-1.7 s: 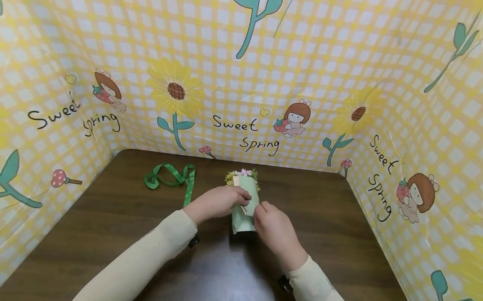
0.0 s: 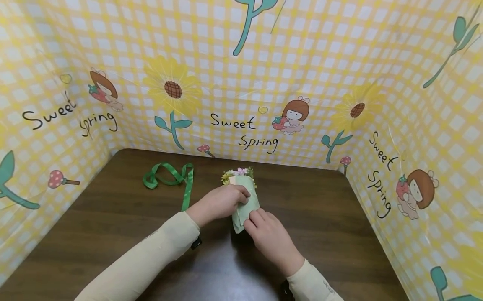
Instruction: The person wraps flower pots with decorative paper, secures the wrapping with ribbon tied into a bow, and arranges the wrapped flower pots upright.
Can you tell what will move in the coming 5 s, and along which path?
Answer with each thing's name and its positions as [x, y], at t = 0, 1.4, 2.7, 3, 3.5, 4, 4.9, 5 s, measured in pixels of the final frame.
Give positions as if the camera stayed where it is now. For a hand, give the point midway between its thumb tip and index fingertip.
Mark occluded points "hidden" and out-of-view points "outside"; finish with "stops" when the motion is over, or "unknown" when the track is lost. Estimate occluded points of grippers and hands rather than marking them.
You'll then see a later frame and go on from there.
left hand: [237, 200] [238, 202] [239, 203] [238, 204] [236, 206] [232, 209] [229, 212] [228, 212]
right hand: [242, 221] [255, 231] [250, 227] [242, 223] [236, 208] [233, 205] stops

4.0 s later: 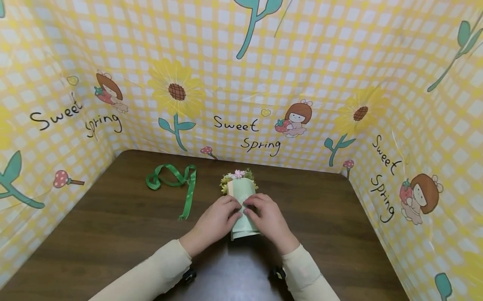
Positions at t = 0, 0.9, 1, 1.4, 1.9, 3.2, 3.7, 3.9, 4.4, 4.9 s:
green satin ribbon: [177, 180] [177, 180] [177, 180] [177, 180] [178, 179] [213, 156] [217, 173] stops
left hand: [234, 210] [231, 213] [230, 213] [225, 214] [178, 208] [266, 166] [235, 203] [236, 208] stops
right hand: [235, 207] [232, 207] [232, 206] [231, 207] [232, 207] [232, 206] [233, 206] [235, 206] [243, 196] [263, 180]

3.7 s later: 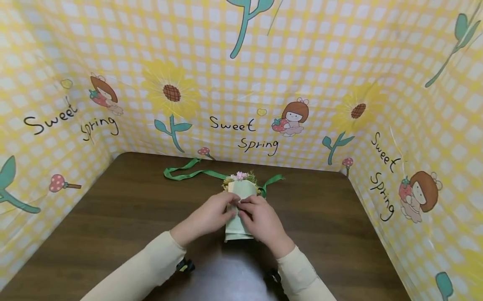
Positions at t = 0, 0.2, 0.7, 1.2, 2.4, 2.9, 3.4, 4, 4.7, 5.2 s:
flowers wrapped in pale green paper: [240, 207] [241, 207] [241, 207] [242, 207] [241, 207] [241, 208] [241, 208] [242, 208] [244, 181] [241, 178]
green satin ribbon: [214, 174] [214, 174] [214, 174] [216, 174] [261, 189] [264, 191] [283, 194] stops
left hand: [232, 204] [233, 210] [232, 211] [232, 212] [232, 212] [232, 209] [231, 210] [226, 212] [227, 183] [227, 181]
right hand: [230, 207] [232, 207] [240, 197] [261, 180] [310, 207] [266, 195] [241, 202] [239, 212] [240, 186] [238, 181]

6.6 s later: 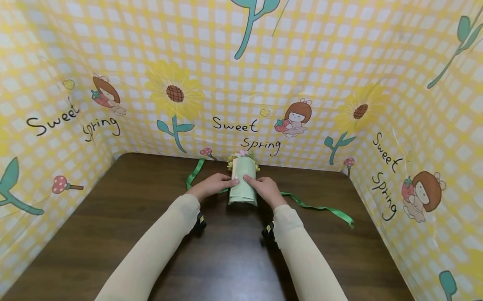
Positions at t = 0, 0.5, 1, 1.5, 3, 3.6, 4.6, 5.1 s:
flowers wrapped in pale green paper: [243, 178] [243, 182] [243, 196] [241, 210] stops
green satin ribbon: [284, 194] [284, 199] [287, 212] [288, 222] [221, 222] [221, 218] [236, 204] [245, 196]
left hand: [229, 181] [230, 187] [229, 200] [228, 217] [197, 194] [188, 186] unknown
right hand: [241, 181] [241, 186] [240, 201] [239, 214] [229, 213] stops

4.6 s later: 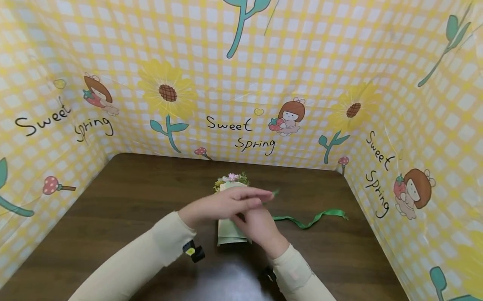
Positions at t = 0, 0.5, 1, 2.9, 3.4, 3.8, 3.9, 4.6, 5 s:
green satin ribbon: [229, 204] [239, 196] [239, 196] [253, 207] [253, 211] [249, 207] [248, 206] [240, 198] [242, 199]
right hand: [224, 212] [223, 213] [236, 205] [290, 194] [312, 214] unknown

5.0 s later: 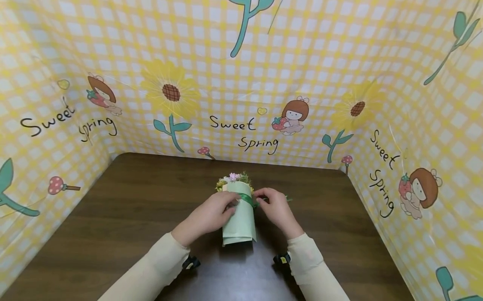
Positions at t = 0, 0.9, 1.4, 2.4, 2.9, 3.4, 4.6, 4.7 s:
left hand: [232, 204] [229, 203] [228, 200] [228, 193] [227, 200] [232, 204] stops
right hand: [247, 196] [244, 201] [246, 199] [234, 205] [233, 203] [238, 203] [243, 198] [244, 197]

